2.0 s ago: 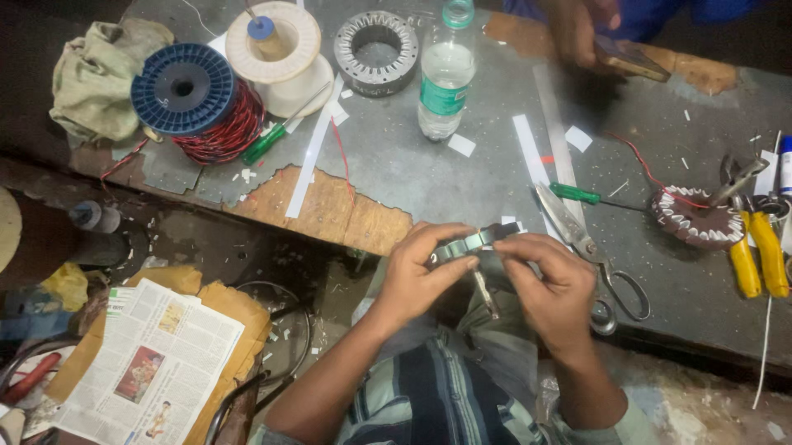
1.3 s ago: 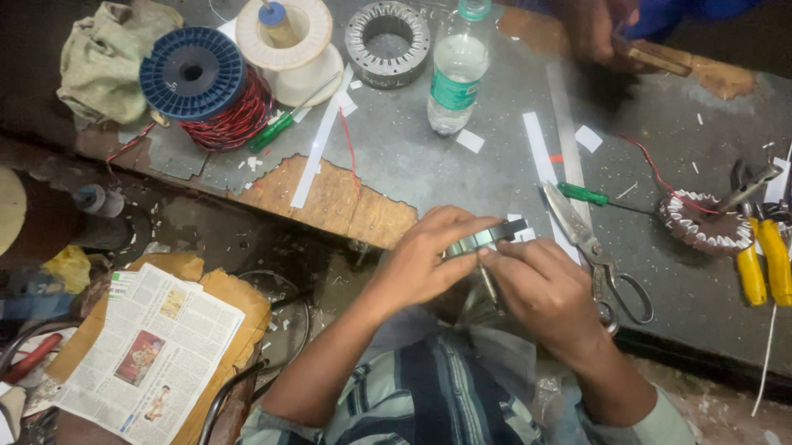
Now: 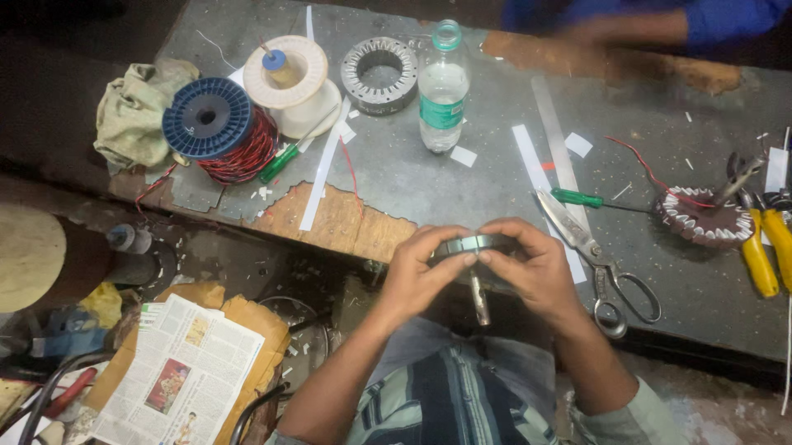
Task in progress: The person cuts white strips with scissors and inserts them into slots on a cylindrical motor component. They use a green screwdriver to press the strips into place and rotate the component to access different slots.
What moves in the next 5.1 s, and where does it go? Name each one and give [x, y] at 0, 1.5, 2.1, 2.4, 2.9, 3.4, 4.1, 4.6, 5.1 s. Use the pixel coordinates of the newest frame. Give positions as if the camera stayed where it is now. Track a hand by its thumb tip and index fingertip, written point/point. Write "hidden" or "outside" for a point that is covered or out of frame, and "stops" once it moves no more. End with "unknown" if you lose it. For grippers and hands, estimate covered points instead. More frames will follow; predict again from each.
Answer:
green-handled screwdriver: [592, 201] [592, 201] [586, 337] [553, 330] [524, 346] [519, 348] [593, 283] [540, 239] [548, 263]
left hand: [470, 260]/[469, 235] [469, 279]/[470, 245] [474, 256]/[467, 229] [475, 260]/[469, 232] stops
right hand: [483, 257]/[481, 234] [537, 248]/[539, 214] [555, 313]/[566, 314] [529, 318]/[531, 318] [482, 309]/[487, 313] [482, 315]/[480, 310] [585, 286]/[588, 271] [532, 254]/[540, 217] [549, 264]/[557, 244]

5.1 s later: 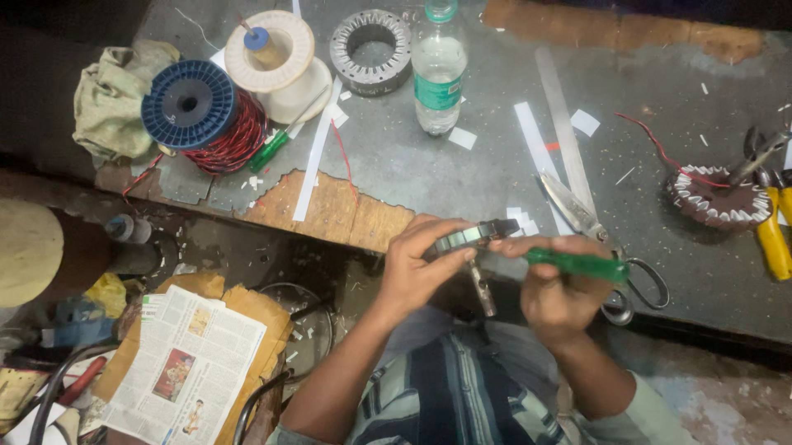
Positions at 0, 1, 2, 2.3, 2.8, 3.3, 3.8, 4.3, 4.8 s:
round motor stator with shaft: [471, 236] [466, 233] [469, 232] [469, 232] [468, 231] [471, 234] [470, 239] [467, 236] [469, 254]
green-handled screwdriver: [544, 257] [597, 182] stops
small white insulation paper piece: hidden hidden hidden hidden [488, 232] [482, 242] [473, 249] [471, 244] hidden
left hand: [470, 253]/[468, 224] [465, 254]/[462, 221] [471, 249]/[467, 218] [471, 251]/[468, 219] [468, 250]/[464, 217] [476, 254]/[483, 214] [466, 258]/[467, 218] [466, 250]/[464, 224] [469, 276]/[469, 236]
right hand: [547, 256]/[556, 235] [592, 206]/[603, 193] [498, 280]/[512, 260] [532, 264]/[528, 254] [509, 246]/[500, 229] [494, 251]/[489, 246] [497, 252]/[500, 215] [483, 247]/[481, 221] [492, 267]/[486, 232]

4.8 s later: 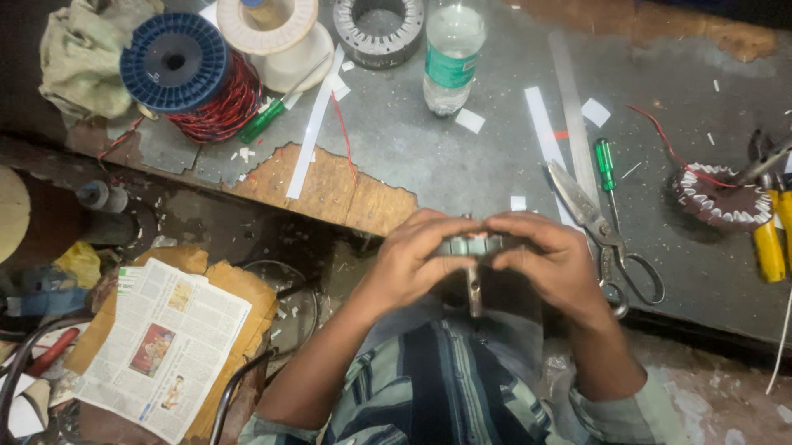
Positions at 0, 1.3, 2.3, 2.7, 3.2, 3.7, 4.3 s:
round motor stator with shaft: [473, 245] [466, 222] [473, 223] [473, 225] [473, 235] [489, 251] [498, 251]
green-handled screwdriver: [608, 180] [603, 171] [536, 324] [528, 320] [588, 319] [559, 279] [570, 269]
left hand: [472, 267]/[474, 226] [461, 235]/[456, 211] [465, 240]/[455, 211] [465, 243]/[458, 210] [468, 254]/[461, 220] [480, 289]/[483, 252] [480, 281]/[482, 252]
right hand: [494, 259]/[491, 223] [600, 179]/[615, 170] [495, 295]/[500, 302] [484, 277]/[486, 286] [549, 283]/[560, 267] [528, 268]/[536, 252] [545, 259]/[552, 242]

